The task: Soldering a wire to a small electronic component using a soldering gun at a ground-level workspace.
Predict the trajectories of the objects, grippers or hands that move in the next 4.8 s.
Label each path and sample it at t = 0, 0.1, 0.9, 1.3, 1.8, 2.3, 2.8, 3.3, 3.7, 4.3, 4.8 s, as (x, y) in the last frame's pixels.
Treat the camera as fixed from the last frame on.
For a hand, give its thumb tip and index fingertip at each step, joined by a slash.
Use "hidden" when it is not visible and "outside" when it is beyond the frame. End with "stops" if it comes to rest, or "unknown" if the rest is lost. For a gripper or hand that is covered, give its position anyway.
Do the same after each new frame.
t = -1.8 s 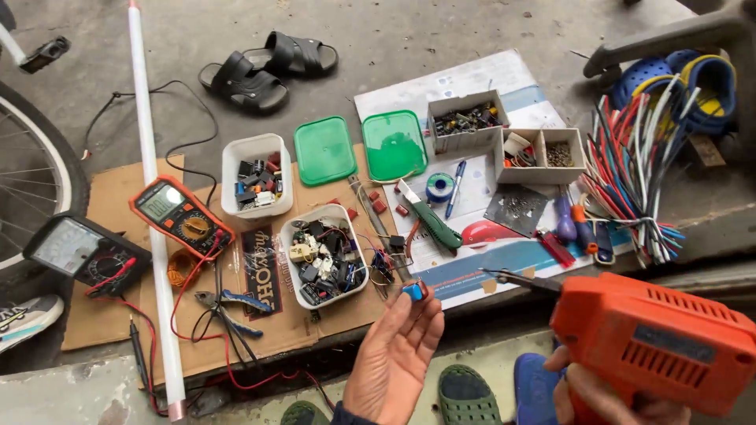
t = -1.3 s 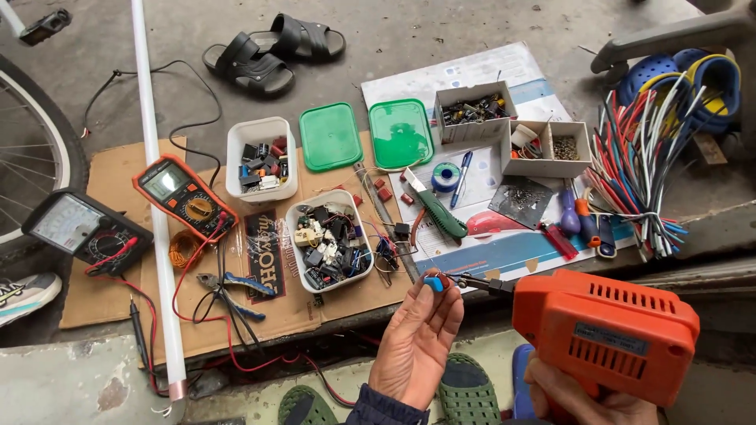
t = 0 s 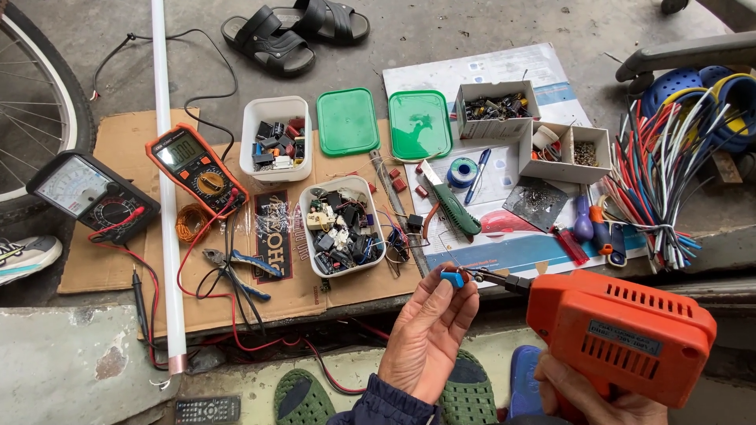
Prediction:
orange soldering gun: (618, 334) (617, 334) (617, 333) (617, 332) (616, 332) (620, 332) (616, 331) (619, 333) (651, 248) (603, 215) (603, 217)
small blue and red electronic component: (454, 277) (453, 278) (453, 278) (454, 278) (454, 277) (455, 277) (455, 277) (455, 277) (440, 279) (394, 272) (395, 272)
left hand: (446, 288)/(451, 267) (446, 288)/(450, 267) (447, 289)/(451, 268) (446, 288)/(452, 268) (447, 289)/(453, 269) (446, 288)/(454, 270) (445, 289)/(453, 269) (445, 289)/(451, 269) (429, 288)/(440, 274) (385, 281)/(399, 274) (388, 283)/(401, 274)
right hand: (547, 351)/(552, 324) (547, 350)/(552, 323) (546, 351)/(550, 317) (545, 350)/(552, 320) (545, 350)/(557, 320) (544, 350)/(546, 351) (547, 351)/(565, 307) (543, 351)/(546, 345) (587, 258)/(590, 276) (566, 226)/(566, 233) (567, 228)/(564, 237)

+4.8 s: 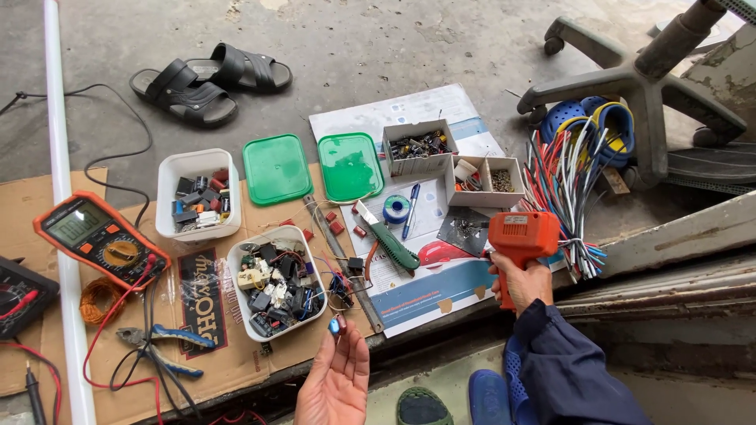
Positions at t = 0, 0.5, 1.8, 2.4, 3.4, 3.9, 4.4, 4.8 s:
orange soldering gun: (522, 240) (533, 340) (517, 353) (517, 351) (516, 353) (514, 353) (547, 354) (557, 364)
small blue and red electronic component: (335, 325) (363, 328) stops
left hand: (328, 338)/(342, 325) (351, 340)/(367, 322) (356, 347)/(365, 323) (356, 347)/(365, 323) (354, 347)/(366, 321) (356, 348)/(367, 321) (356, 347)/(363, 316) (364, 351)/(353, 320)
right hand: (494, 254)/(494, 261) (481, 376)/(470, 383) (464, 386)/(467, 370) (465, 385)/(466, 380) (463, 389)/(465, 386) (462, 388)/(464, 372) (483, 380)/(469, 375) (494, 392)/(483, 395)

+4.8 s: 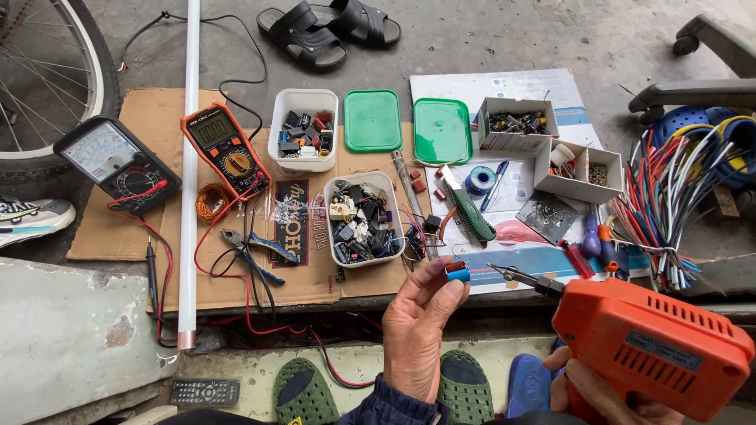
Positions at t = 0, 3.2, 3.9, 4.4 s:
orange soldering gun: (647, 346) (570, 359) (518, 352) (512, 351)
small blue and red electronic component: (457, 273) (374, 278) (359, 308) (357, 311)
left hand: (459, 287)/(447, 261) (382, 294)/(364, 272) (365, 325)/(350, 307) (366, 326)/(353, 308)
right hand: (571, 357)/(555, 360) (506, 301)/(508, 333) (463, 373)/(463, 363) (461, 373)/(458, 363)

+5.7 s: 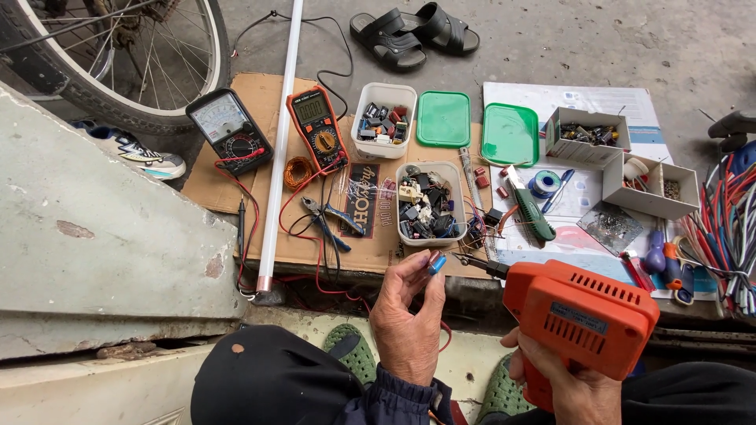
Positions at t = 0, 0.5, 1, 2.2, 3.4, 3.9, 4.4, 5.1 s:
orange soldering gun: (578, 319) (579, 321) (577, 322) (616, 316) (584, 247) (589, 251) stops
small blue and red electronic component: (436, 263) (437, 263) (434, 264) (434, 265) hidden (339, 133) (356, 91) (375, 91)
two-compartment cardboard parts box: (651, 187) (651, 187) (651, 187) (651, 187) (651, 187) (645, 202) (713, 180) (463, 267)
right hand: (524, 331)/(516, 329) (523, 334)/(514, 342) (521, 334)/(512, 346) (573, 322)/(545, 329) (590, 249)/(580, 270) (670, 221)/(663, 229) outside/(725, 210) (499, 291)/(486, 287)

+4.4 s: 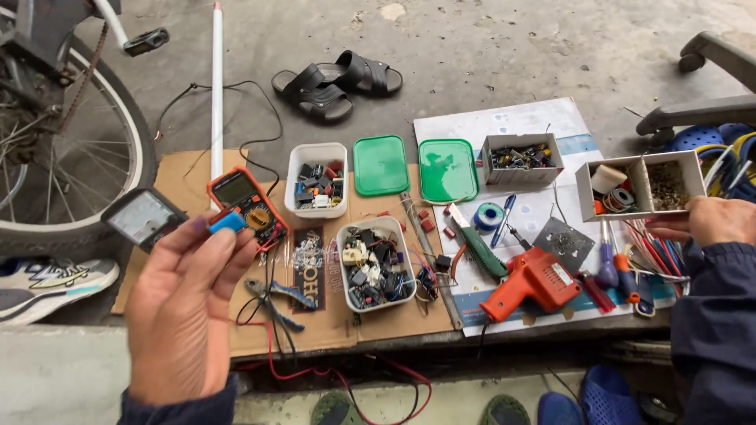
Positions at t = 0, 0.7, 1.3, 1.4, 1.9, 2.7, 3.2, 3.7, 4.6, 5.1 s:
orange soldering gun: (539, 282) (539, 282) (539, 282) (539, 282) (573, 284) (458, 316) (462, 328) (533, 424) (509, 419) (509, 417)
small blue and red electronic component: (226, 222) (236, 230) (226, 296) (263, 344) (324, 355) (314, 362) (342, 357) (374, 357) (380, 357) (381, 359)
two-compartment cardboard parts box: (641, 187) (412, 334) (394, 310) stops
left hand: (226, 237)/(213, 221) (231, 248)/(225, 226) (223, 324)/(226, 285) (260, 369)/(259, 328) (315, 367)/(315, 338) (291, 374)/(309, 348) (334, 374)/(327, 347) (372, 375)/(367, 343) (381, 374)/(373, 347) (381, 375)/(373, 348)
right hand: (687, 202)/(660, 213) (454, 348)/(444, 343) (471, 303)/(459, 319) (514, 303)/(513, 311) (528, 276)/(527, 290) (438, 339)/(445, 364) (441, 349)/(446, 369) outside outside/(463, 415) outside/(465, 403)

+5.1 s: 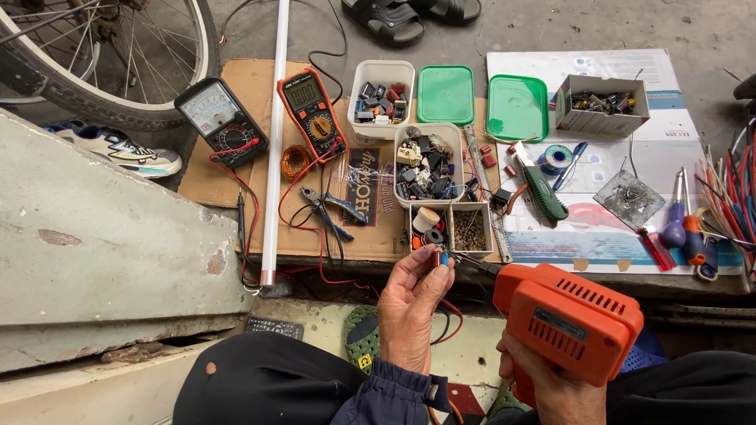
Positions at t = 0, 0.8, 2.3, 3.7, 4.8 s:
orange soldering gun: (567, 323) (568, 322) (572, 316) (668, 301) (700, 236)
small blue and red electronic component: (442, 259) (443, 259) (444, 258) (440, 259) (429, 266)
left hand: (443, 270)/(432, 251) (444, 273)/(433, 252) (441, 270)/(436, 251) (434, 268)/(430, 252) (425, 270)/(421, 261)
right hand: (511, 334)/(517, 313) (510, 333)/(508, 330) (517, 329)/(518, 324) (602, 290)/(603, 281) (660, 232)/(657, 237)

